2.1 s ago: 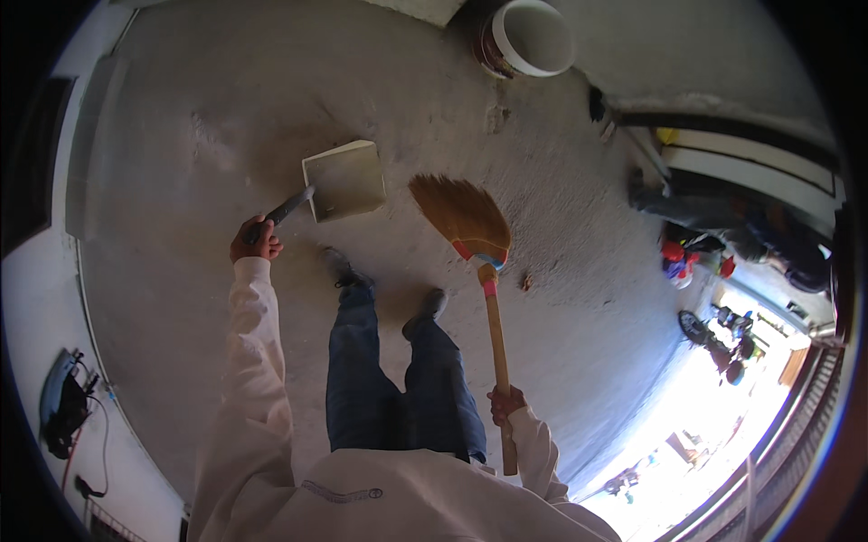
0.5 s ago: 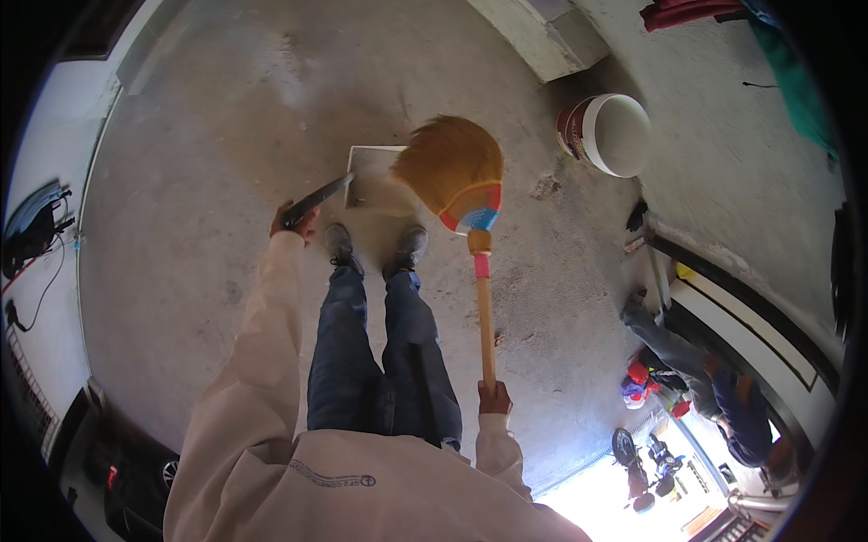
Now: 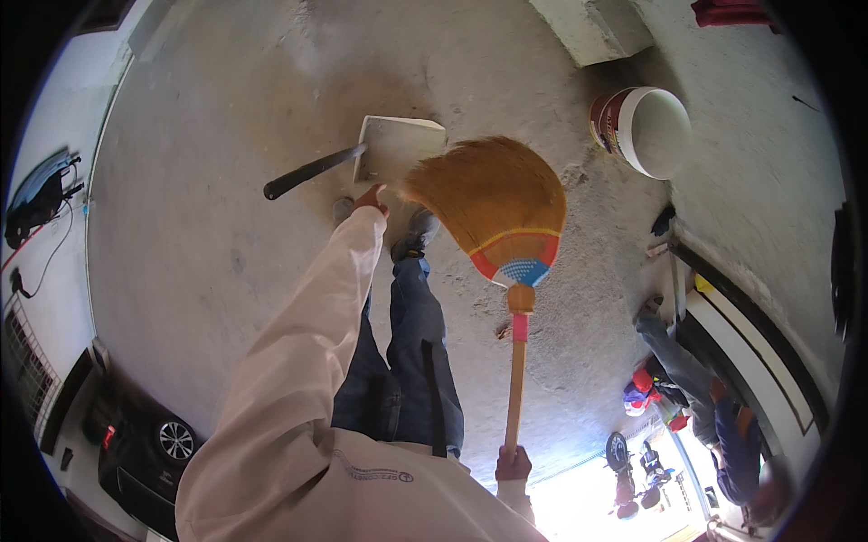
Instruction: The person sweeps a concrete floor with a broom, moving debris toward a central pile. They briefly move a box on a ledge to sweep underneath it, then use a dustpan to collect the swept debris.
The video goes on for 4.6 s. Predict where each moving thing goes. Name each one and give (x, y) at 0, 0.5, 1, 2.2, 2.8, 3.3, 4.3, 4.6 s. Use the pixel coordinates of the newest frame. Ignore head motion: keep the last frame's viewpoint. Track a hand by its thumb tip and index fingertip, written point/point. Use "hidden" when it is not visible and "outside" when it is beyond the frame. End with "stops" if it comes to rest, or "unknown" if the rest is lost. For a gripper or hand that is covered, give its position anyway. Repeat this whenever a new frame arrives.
straw broom with wooden handle: (521, 295) (521, 337) (519, 333) (546, 278) (519, 187) (516, 135) (415, 127) (436, 101)
pale dustpan with long black handle: (393, 150) (393, 150) (393, 150) (393, 150) (371, 142) (312, 81) (264, 77) (283, 68)
left hand: (386, 208)/(379, 187) (385, 155)/(391, 146) (393, 149)/(398, 148) (336, 209)/(311, 202) (294, 166)/(288, 160) (260, 90)/(249, 96) (192, 119)/(194, 125) (204, 119)/(208, 125)
right hand: (500, 449)/(503, 451) (499, 494)/(497, 496) (506, 484)/(504, 492) (518, 435)/(517, 438) (515, 340)/(515, 345) (477, 224)/(495, 211) (437, 327)/(465, 284) (481, 282)/(502, 239)

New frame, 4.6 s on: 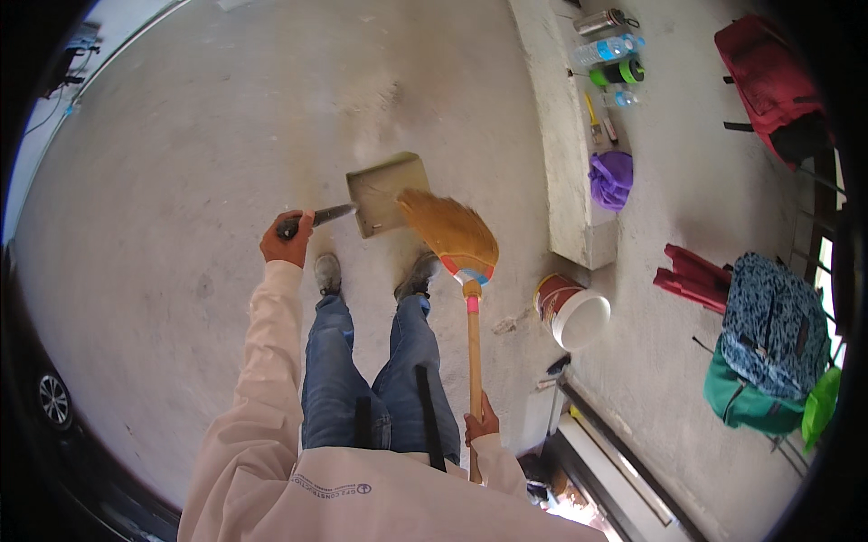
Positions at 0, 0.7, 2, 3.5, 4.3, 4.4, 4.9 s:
straw broom with wooden handle: (472, 289) (491, 267) (479, 327) (498, 215) (507, 84) (511, 70) (468, 115)
pale dustpan with long black handle: (382, 196) (386, 187) (386, 187) (338, 182) (340, 190) (342, 186) (343, 170)
left hand: (309, 215)/(304, 216) (348, 265)/(344, 267) (395, 205)/(391, 206) (331, 253)/(320, 249) (325, 276)/(322, 280) (330, 267)/(326, 271) (360, 218)/(348, 220)
right hand: (466, 419)/(481, 395) (526, 396)/(528, 367) (533, 464)/(539, 438) (559, 370)/(557, 362) (591, 173)/(588, 161) (587, 147)/(583, 130) (530, 180)/(519, 157)

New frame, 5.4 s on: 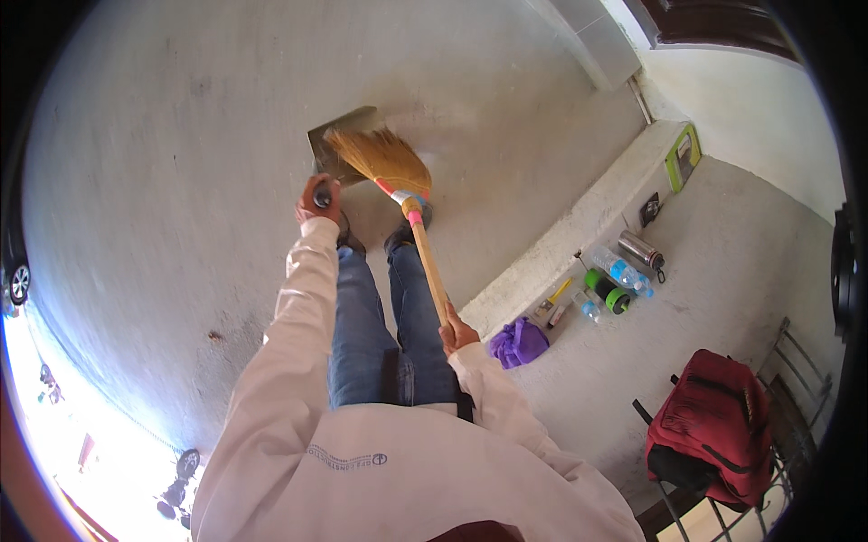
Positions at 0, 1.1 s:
straw broom with wooden handle: (411, 207) (436, 188)
left hand: (335, 184)/(327, 179) (364, 185)/(354, 178)
right hand: (438, 325)/(449, 302) (450, 286)/(461, 256)

